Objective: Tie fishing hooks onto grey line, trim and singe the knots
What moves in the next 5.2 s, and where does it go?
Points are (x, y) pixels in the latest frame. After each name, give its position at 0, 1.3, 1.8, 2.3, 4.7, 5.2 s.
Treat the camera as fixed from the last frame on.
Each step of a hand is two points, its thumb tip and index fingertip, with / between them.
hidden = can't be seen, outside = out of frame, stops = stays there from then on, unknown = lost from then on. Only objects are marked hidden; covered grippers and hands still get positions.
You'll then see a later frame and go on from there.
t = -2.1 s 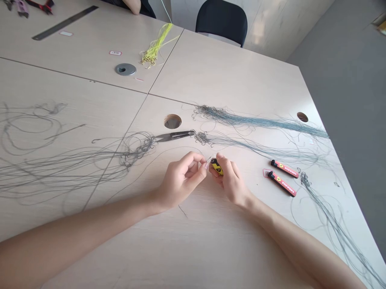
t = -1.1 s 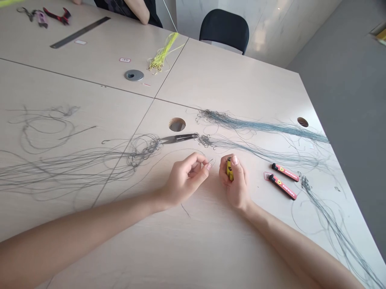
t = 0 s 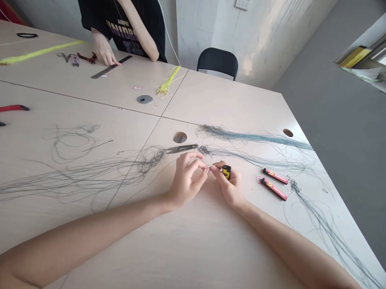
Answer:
yellow and black lighter: (226, 172) hidden hidden (293, 184) (222, 186) (252, 220)
grey fishing line with hook: (209, 168) (206, 153) hidden hidden hidden hidden
grey fishing line with hook: hidden hidden hidden (152, 155) (149, 168) (199, 192)
left hand: (205, 168)/(205, 172) (208, 152)/(200, 151) (155, 144)/(154, 144) (152, 155)/(150, 156) (158, 173)/(150, 175) (186, 190)/(180, 190)

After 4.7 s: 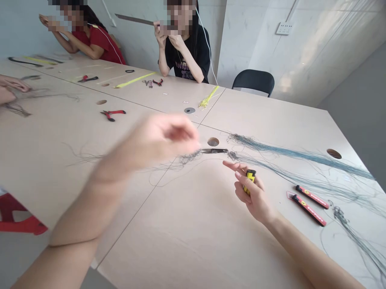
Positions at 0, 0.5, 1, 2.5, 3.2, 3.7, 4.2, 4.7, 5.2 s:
yellow and black lighter: (249, 181) (276, 211) (348, 284) (260, 182) (255, 178) (257, 184) (257, 184) (258, 181) (257, 184)
grey fishing line with hook: (201, 150) (230, 179) (229, 184) (240, 177) (240, 179) (239, 179) (239, 179) (240, 180) (242, 181)
left hand: (207, 154)/(200, 155) (221, 174)/(214, 175) (221, 168)/(219, 171) (239, 174)/(238, 178) (239, 176)/(235, 182) (239, 177)/(234, 183) (238, 178)/(233, 184) (240, 182)/(237, 175) (242, 179)/(233, 189)
right hand: (234, 174)/(230, 171) (263, 203)/(254, 220) (304, 250)/(291, 243) (244, 177)/(243, 182) (243, 178)/(242, 185) (241, 180)/(238, 183) (242, 182)/(240, 184) stops

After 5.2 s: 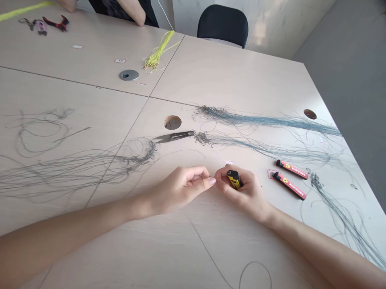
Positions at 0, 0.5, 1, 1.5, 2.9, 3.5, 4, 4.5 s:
yellow and black lighter: (235, 180) (235, 177) (236, 175) (236, 171) (232, 165) stops
grey fishing line with hook: (215, 180) (215, 178) (216, 177) (214, 177) (219, 156) (222, 158) stops
left hand: (215, 179)/(205, 192) (206, 180)/(213, 180) (201, 177)/(216, 185) (199, 175)/(218, 182) (222, 156)/(209, 167) (226, 157)/(210, 170) (228, 157)/(211, 170) (226, 157)/(213, 169)
right hand: (216, 181)/(216, 185) (217, 180)/(217, 183) (217, 178)/(218, 182) (216, 173)/(219, 180) (228, 148)/(234, 172) (227, 151)/(233, 170) stops

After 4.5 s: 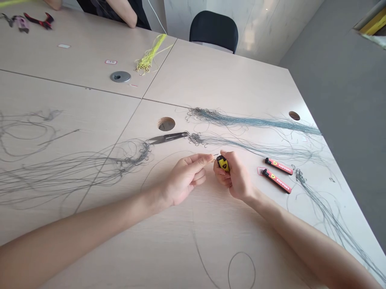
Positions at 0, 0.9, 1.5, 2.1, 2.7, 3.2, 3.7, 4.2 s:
yellow and black lighter: (223, 164) (235, 159) (232, 157) (233, 158) (233, 159) (335, 138) (374, 166) (348, 168)
grey fishing line with hook: (214, 157) (212, 157) (214, 160) (211, 162) (213, 167) (199, 150) (199, 136) (197, 137)
left hand: (217, 156)/(206, 168) (213, 154)/(205, 167) (215, 159)/(207, 168) (209, 160)/(205, 171) (212, 167)/(211, 175) (201, 151)/(194, 158) (199, 131)/(195, 138) (194, 136)/(190, 138)
right hand: (219, 150)/(226, 170) (216, 155)/(213, 161) (216, 156)/(217, 164) (215, 158)/(217, 167) (216, 159)/(219, 166) (326, 140)/(327, 143) (362, 157)/(381, 154) (334, 161)/(357, 158)

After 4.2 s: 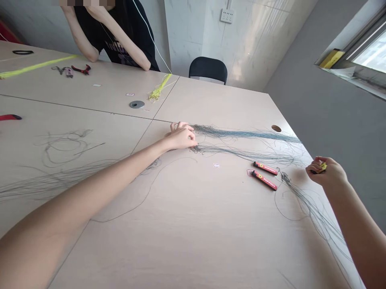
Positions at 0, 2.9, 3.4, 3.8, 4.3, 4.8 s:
yellow and black lighter: (321, 166) hidden hidden (282, 207) (183, 204) (275, 243)
grey fishing line with hook: hidden (148, 157) (142, 144) (161, 154) (158, 169) (13, 72)
left hand: (194, 145)/(190, 148) (144, 159)/(144, 163) (141, 142)/(139, 144) (155, 149)/(154, 151) (156, 162)/(156, 171) (28, 66)/outside

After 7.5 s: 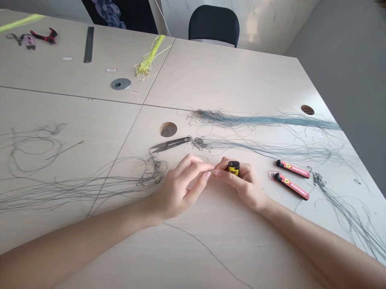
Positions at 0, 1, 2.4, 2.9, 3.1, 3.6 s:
grey fishing line with hook: (213, 171) (212, 170) (217, 162) stops
left hand: (205, 175)/(215, 171) (211, 166)/(208, 178) (219, 159)/(212, 169) stops
right hand: (214, 172)/(216, 180) (214, 168)/(215, 174) (225, 149)/(233, 175) (225, 153)/(232, 173) (224, 152)/(232, 175) (224, 148)/(233, 176)

